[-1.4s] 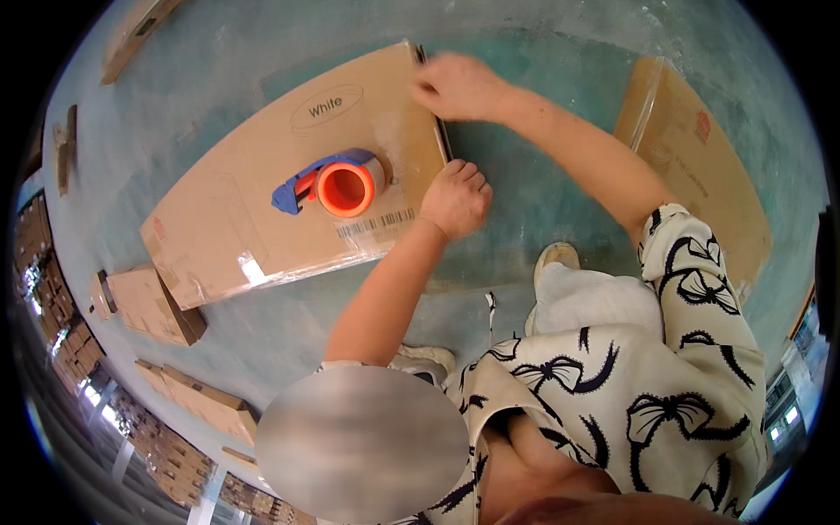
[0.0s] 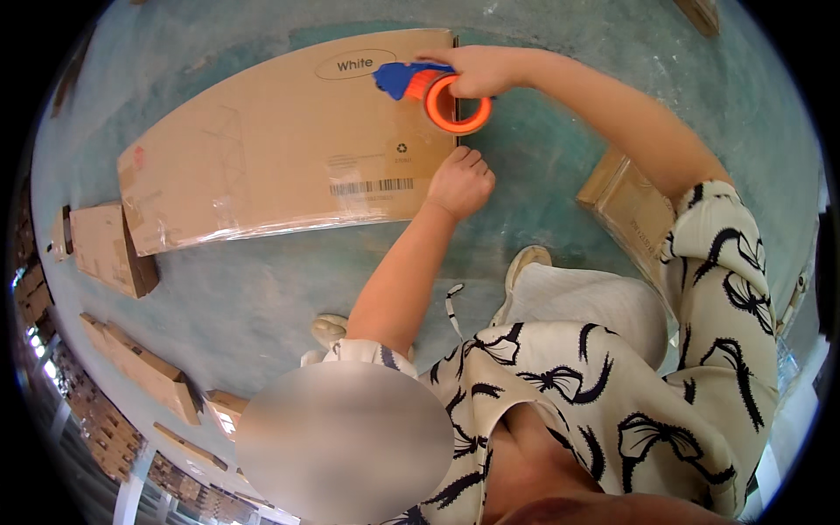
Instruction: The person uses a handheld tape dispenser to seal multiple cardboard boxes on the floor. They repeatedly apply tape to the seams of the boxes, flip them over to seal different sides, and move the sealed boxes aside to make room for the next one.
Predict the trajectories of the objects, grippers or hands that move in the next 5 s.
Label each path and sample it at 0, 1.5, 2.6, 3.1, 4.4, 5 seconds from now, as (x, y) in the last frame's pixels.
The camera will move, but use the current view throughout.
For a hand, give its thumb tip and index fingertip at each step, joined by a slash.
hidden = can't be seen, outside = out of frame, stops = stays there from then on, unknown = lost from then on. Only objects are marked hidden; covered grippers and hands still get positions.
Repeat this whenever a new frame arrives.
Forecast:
blue and orange tape dispenser: (440, 96) (501, 107) (490, 27) (489, 146) (466, 271) (523, 123)
long flat cardboard box: (295, 151) (305, 139) (320, 129) (318, 139) (315, 137) (280, 155)
left hand: (482, 180)/(476, 183) (485, 155)/(476, 156) (455, 78)/(432, 55) (451, 55)/(420, 52) (461, 89)/(454, 69) (256, 204)/(243, 201)
right hand: (455, 90)/(427, 63) (512, 126)/(486, 102) (489, 23)/(468, 27) (491, 157)/(477, 123) (471, 284)/(443, 252) (552, 119)/(514, 91)

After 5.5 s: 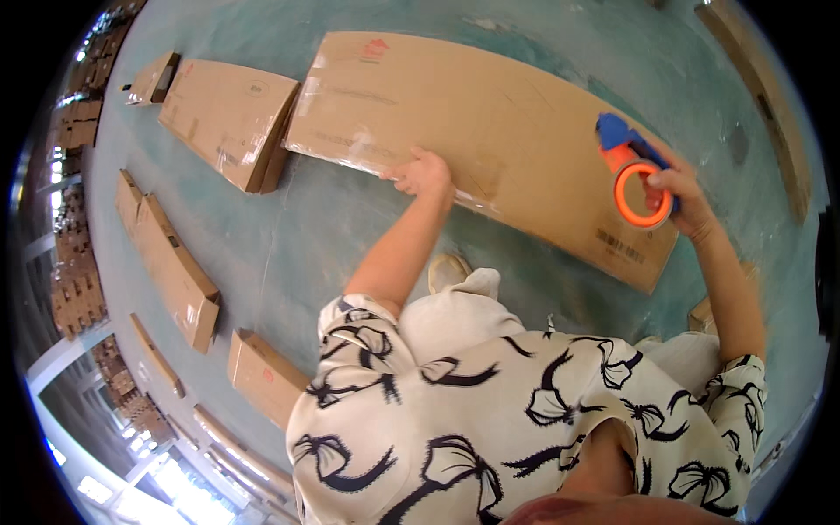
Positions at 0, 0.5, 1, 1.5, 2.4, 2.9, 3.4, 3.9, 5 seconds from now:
blue and orange tape dispenser: (637, 173) (572, 176) (528, 155) (468, 232) (586, 268) (544, 244) (439, 313) (465, 181) (452, 198)
long flat cardboard box: (486, 138) (497, 125) (583, 176) (638, 203) (641, 205) (645, 235) (645, 235) (645, 235) (612, 293)
left hand: (412, 142)/(384, 175) (316, 118)/(321, 130) (439, 211)/(430, 221) (519, 248)/(506, 244) (542, 222)/(507, 204) (469, 242)/(505, 247) (408, 316)/(425, 311) (481, 365)/(489, 372) (504, 331)/(425, 313)
right hand: (654, 177)/(630, 136) (589, 184)/(570, 134) (534, 149)/(518, 114) (446, 250)/(453, 225) (577, 264)/(572, 241) (558, 269)/(520, 217) (493, 323)/(424, 314) (484, 172)/(459, 186) (445, 202)/(419, 225)

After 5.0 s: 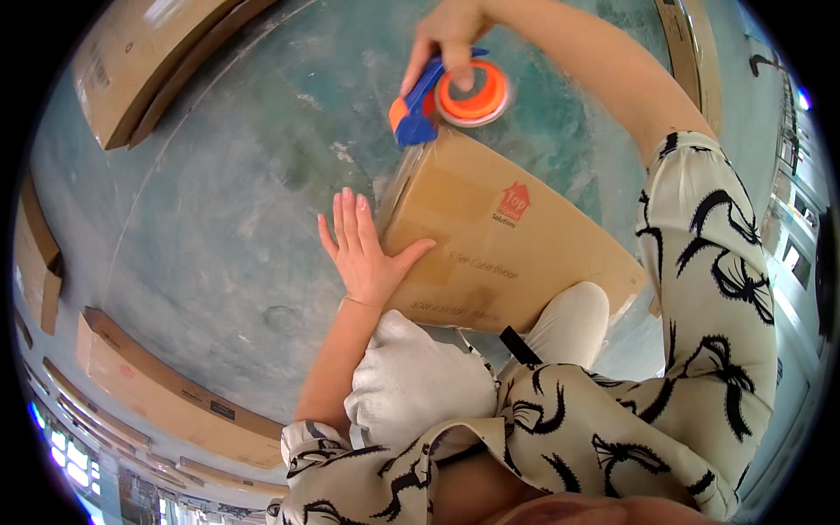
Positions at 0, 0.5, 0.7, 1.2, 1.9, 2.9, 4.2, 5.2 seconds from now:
blue and orange tape dispenser: (453, 97) (556, 157) (562, 130) (527, 133) (618, 253) (551, 300) (517, 368) (500, 374)
long flat cardboard box: (499, 243) (503, 246) (509, 244) (510, 243) (525, 247) (586, 294) (577, 242) (568, 281)
left hand: (428, 237)/(366, 195) (425, 243)/(386, 205) (428, 241)/(389, 202) (460, 193)/(433, 138) (538, 207)/(537, 169) (491, 270)/(503, 227) (565, 211)/(547, 193) (515, 304)/(502, 286)
right hand: (455, 96)/(396, 108) (584, 172)/(539, 128) (576, 145)/(527, 115) (516, 135)/(501, 130) (626, 281)/(625, 237) (551, 316)/(552, 301) (517, 376)/(515, 361) (500, 383)/(500, 376)

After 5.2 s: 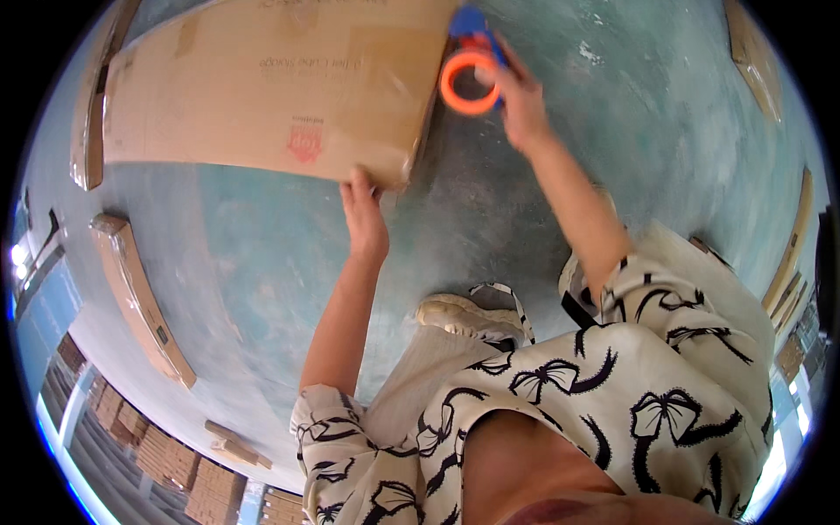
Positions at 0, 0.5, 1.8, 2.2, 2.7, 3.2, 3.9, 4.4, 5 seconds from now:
blue and orange tape dispenser: (472, 66) (460, 230) (604, 226) (454, 126) (375, 205) (378, 262) (336, 476) (319, 440) (335, 425)
long flat cardboard box: (276, 85) (294, 66) (250, 85) (242, 63) stops
left hand: (348, 173)/(355, 167) (389, 124)/(393, 152) outside (334, 345)/(329, 339) (466, 487)/(467, 480) (439, 404)/(433, 401) (426, 404)/(426, 397) (474, 491)/(477, 487) (406, 448)/(401, 448)
right hand: (483, 72)/(484, 44) (466, 239)/(459, 192) (618, 252)/(579, 191) (474, 174)/(410, 117) (385, 182)/(347, 179) (365, 207)/(343, 186) (327, 477)/(328, 464) (318, 442)/(317, 431) (333, 423)/(332, 415)

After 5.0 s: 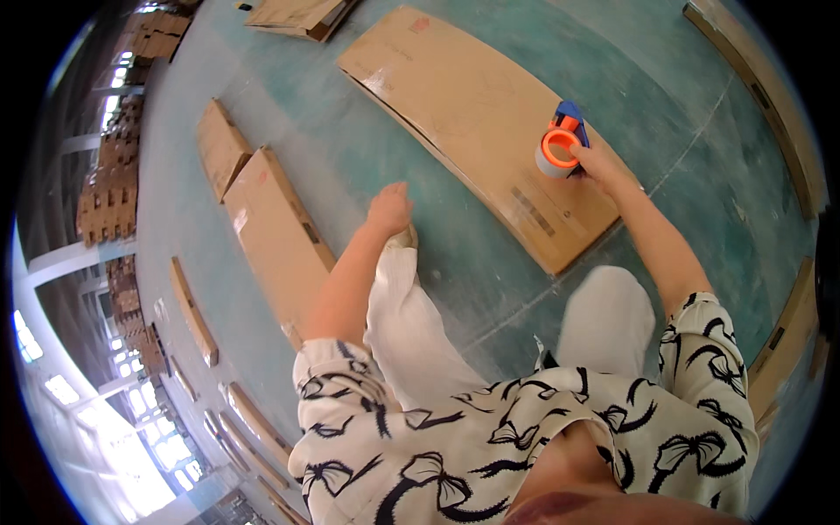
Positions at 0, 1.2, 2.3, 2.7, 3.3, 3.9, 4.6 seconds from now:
blue and orange tape dispenser: (562, 142) (497, 105) (497, 105) (497, 105) (497, 105) (493, 111) (505, 158)
left hand: (410, 200)/(402, 181) (423, 135)/(425, 126) (454, 169)/(475, 153) (480, 200)/(504, 177) (482, 194)/(495, 179) (480, 202)/(499, 212) (476, 212)/(496, 215)
right hand: (569, 145)/(565, 139) (492, 207)/(493, 179) (505, 230)/(517, 192) (496, 214)/(505, 184) (577, 135)/(598, 140) (496, 107)/(520, 121) (511, 169)/(533, 168)

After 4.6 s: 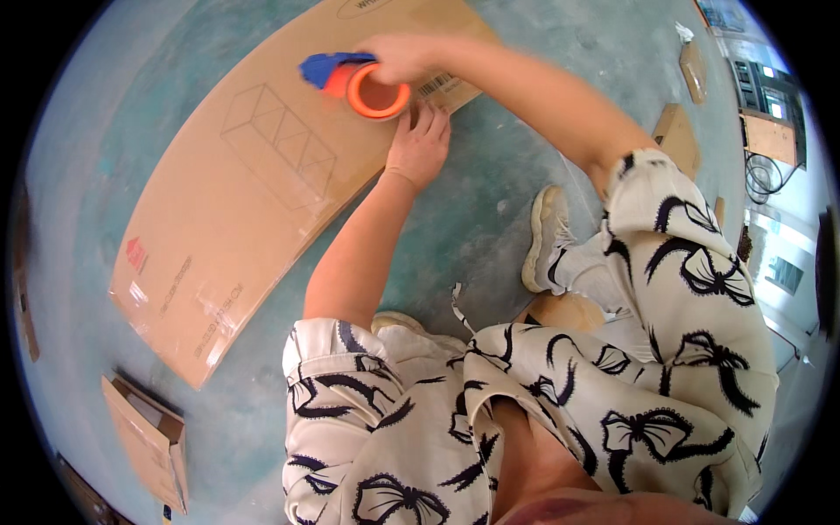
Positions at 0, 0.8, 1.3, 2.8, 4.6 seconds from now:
blue and orange tape dispenser: (361, 84) (498, 157) (478, 126) (432, 66) (432, 66)
long flat cardboard box: (282, 171) (267, 159) stops
left hand: (432, 139)/(438, 109) (425, 143)/(428, 123) (445, 111)/(443, 89) outside outside
right hand: (375, 80)/(365, 60) (494, 183)/(495, 142) (470, 137)/(474, 116) (552, 472)/(525, 503) unknown

